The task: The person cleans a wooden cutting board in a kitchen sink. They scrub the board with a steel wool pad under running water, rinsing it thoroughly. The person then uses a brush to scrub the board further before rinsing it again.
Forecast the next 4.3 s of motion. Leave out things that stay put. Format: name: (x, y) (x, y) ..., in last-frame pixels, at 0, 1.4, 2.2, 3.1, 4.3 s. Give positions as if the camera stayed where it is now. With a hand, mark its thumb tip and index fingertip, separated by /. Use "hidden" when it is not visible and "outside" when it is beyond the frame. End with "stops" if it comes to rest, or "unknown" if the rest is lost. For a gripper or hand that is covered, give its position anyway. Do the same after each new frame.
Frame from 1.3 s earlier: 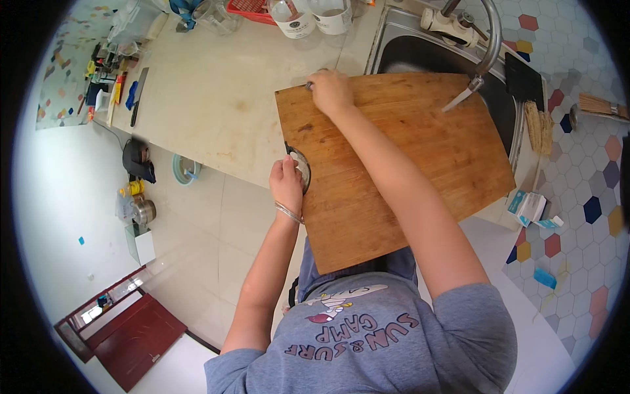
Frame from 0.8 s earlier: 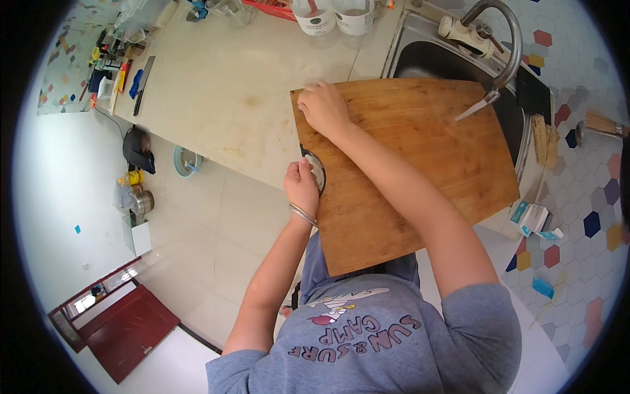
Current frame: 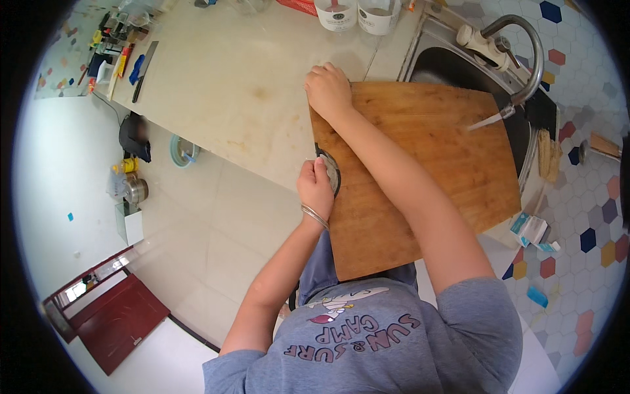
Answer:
steel wool pad: hidden hidden (461, 123) (348, 161) (361, 182)
right hand: (309, 85)/(311, 87) (311, 81)/(315, 86) (458, 120)/(459, 121) (345, 178)/(347, 178) (362, 201)/(361, 201)

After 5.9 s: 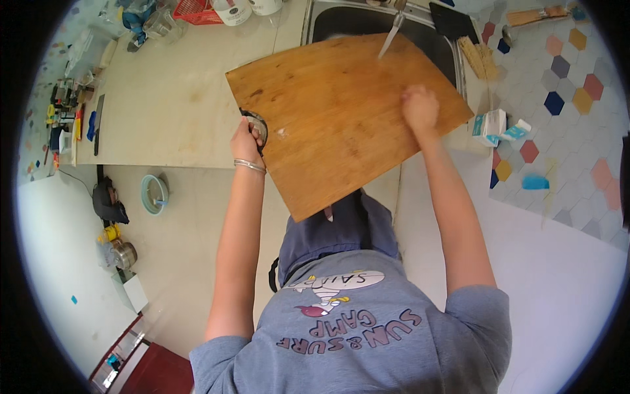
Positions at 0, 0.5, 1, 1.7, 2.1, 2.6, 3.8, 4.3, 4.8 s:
steel wool pad: (317, 114) (334, 112) (349, 110) (354, 106) (357, 103) (439, 119) (435, 92) (369, 109) (272, 152)
left hand: (243, 116)/(251, 125) (238, 106)/(246, 115) (229, 109)/(235, 116) (233, 107)/(241, 117) (231, 108)/(238, 118) (224, 104)/(230, 112) (230, 108)/(238, 117) (236, 111)/(244, 119) (240, 105)/(247, 113)
right hand: (406, 98)/(406, 96) (390, 55)/(393, 55) (344, 132)/(345, 131) (394, 80)/(397, 78) (328, 103)/(326, 98) (426, 124)/(431, 123) (434, 92)/(435, 90) (367, 129)/(364, 126) (288, 178)/(283, 178)

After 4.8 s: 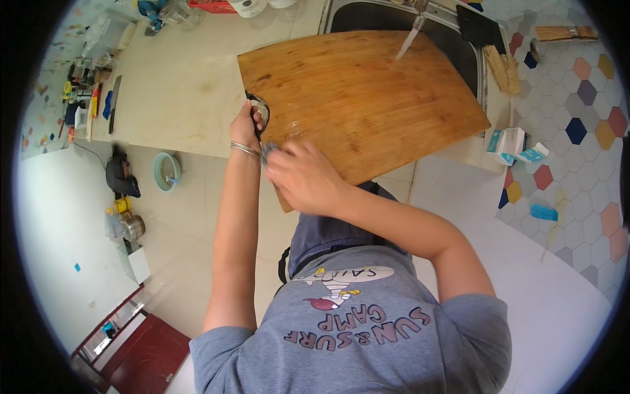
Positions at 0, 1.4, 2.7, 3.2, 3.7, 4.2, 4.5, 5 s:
wooden cutting board: (359, 108) (351, 108) (349, 111) (355, 111) (348, 112) (351, 110) (348, 111) (346, 108)
steel wool pad: (271, 153) (326, 156) (316, 174) (282, 175) (324, 173) (292, 176) (300, 179) (279, 162)
right hand: (285, 179)/(280, 179) (330, 184)/(331, 181) (321, 195)/(325, 192) (295, 201)/(296, 197) (323, 199)/(326, 194) (296, 202)/(298, 198) (306, 203)/(310, 201) (286, 183)/(283, 180)

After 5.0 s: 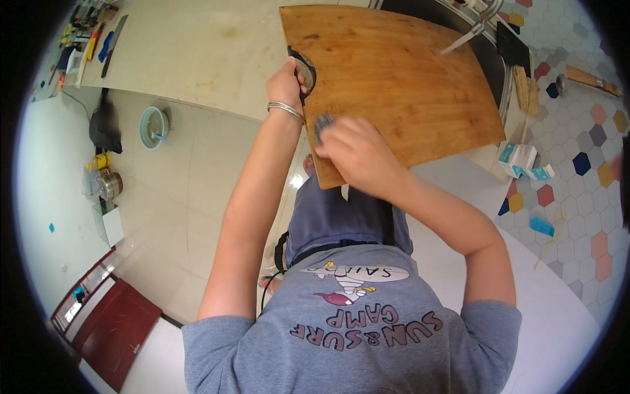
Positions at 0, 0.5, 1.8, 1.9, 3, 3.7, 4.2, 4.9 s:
steel wool pad: (326, 127) (329, 134) (322, 90) (324, 107) (325, 89) (319, 72) (322, 93) (328, 60)
right hand: (328, 153)/(327, 148) (330, 163)/(327, 158) (322, 127)/(320, 123) (323, 137)/(322, 134) (327, 111)/(326, 110) (314, 103)/(314, 102) (316, 115)/(317, 112) (318, 89)/(321, 92)

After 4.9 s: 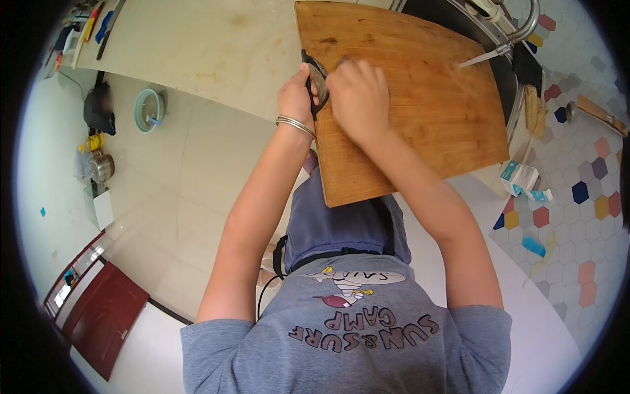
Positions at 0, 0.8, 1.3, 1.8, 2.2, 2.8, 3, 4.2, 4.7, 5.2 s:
steel wool pad: (345, 65) (463, 57) (466, 80) (475, 43) (480, 19) (479, 14) (474, 37) (337, 107) (350, 131) (369, 165)
left hand: (304, 65)/(311, 79) (291, 76)/(303, 86) (296, 120)/(306, 112) (292, 118)/(304, 108) (297, 116)/(308, 108) (298, 119)/(308, 111) (291, 120)/(306, 109) (314, 96)/(331, 86) (313, 92)/(334, 82) (320, 94)/(333, 89)
right hand: (332, 96)/(335, 100) (450, 55)/(455, 53) (464, 62)/(464, 61) (493, 8)/(494, 11) (482, 9)/(487, 13) (483, 0)/(481, 1) (476, 37)/(475, 37) (340, 143)/(341, 144) (348, 150)/(348, 149) (365, 183)/(365, 180)

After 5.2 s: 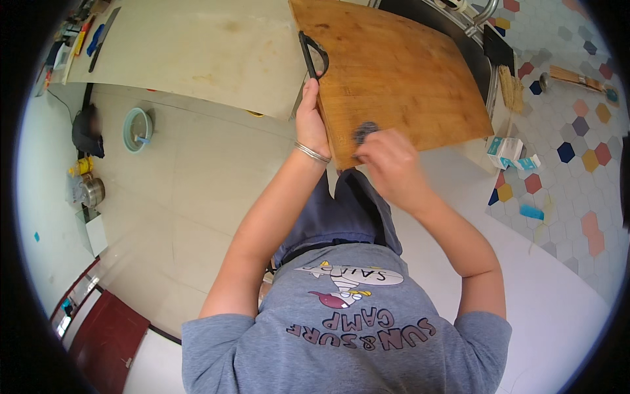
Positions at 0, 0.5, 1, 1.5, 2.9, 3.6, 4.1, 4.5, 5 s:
wooden cutting board: (396, 79) (400, 80) (397, 83) (397, 83) (396, 85) (395, 83) (394, 86) (393, 87) (392, 92)
steel wool pad: (366, 134) (344, 133) (383, 135) (338, 132) (365, 141) (369, 139) (342, 137) (392, 131) (425, 135)
left hand: (315, 79)/(326, 75) (320, 78)/(327, 73) (320, 80)/(325, 75) (321, 80)/(325, 75) (317, 77)/(328, 72) (320, 80)/(326, 75) (319, 80)/(323, 75) (318, 87)/(317, 78) (317, 92)/(316, 80)
right hand: (364, 152)/(364, 148) (350, 161)/(350, 159) (372, 162)/(371, 155) (344, 167)/(346, 160) (356, 175)/(358, 170) (360, 168)/(359, 164) (353, 161)/(352, 158) (391, 151)/(391, 147) (412, 147)/(414, 146)

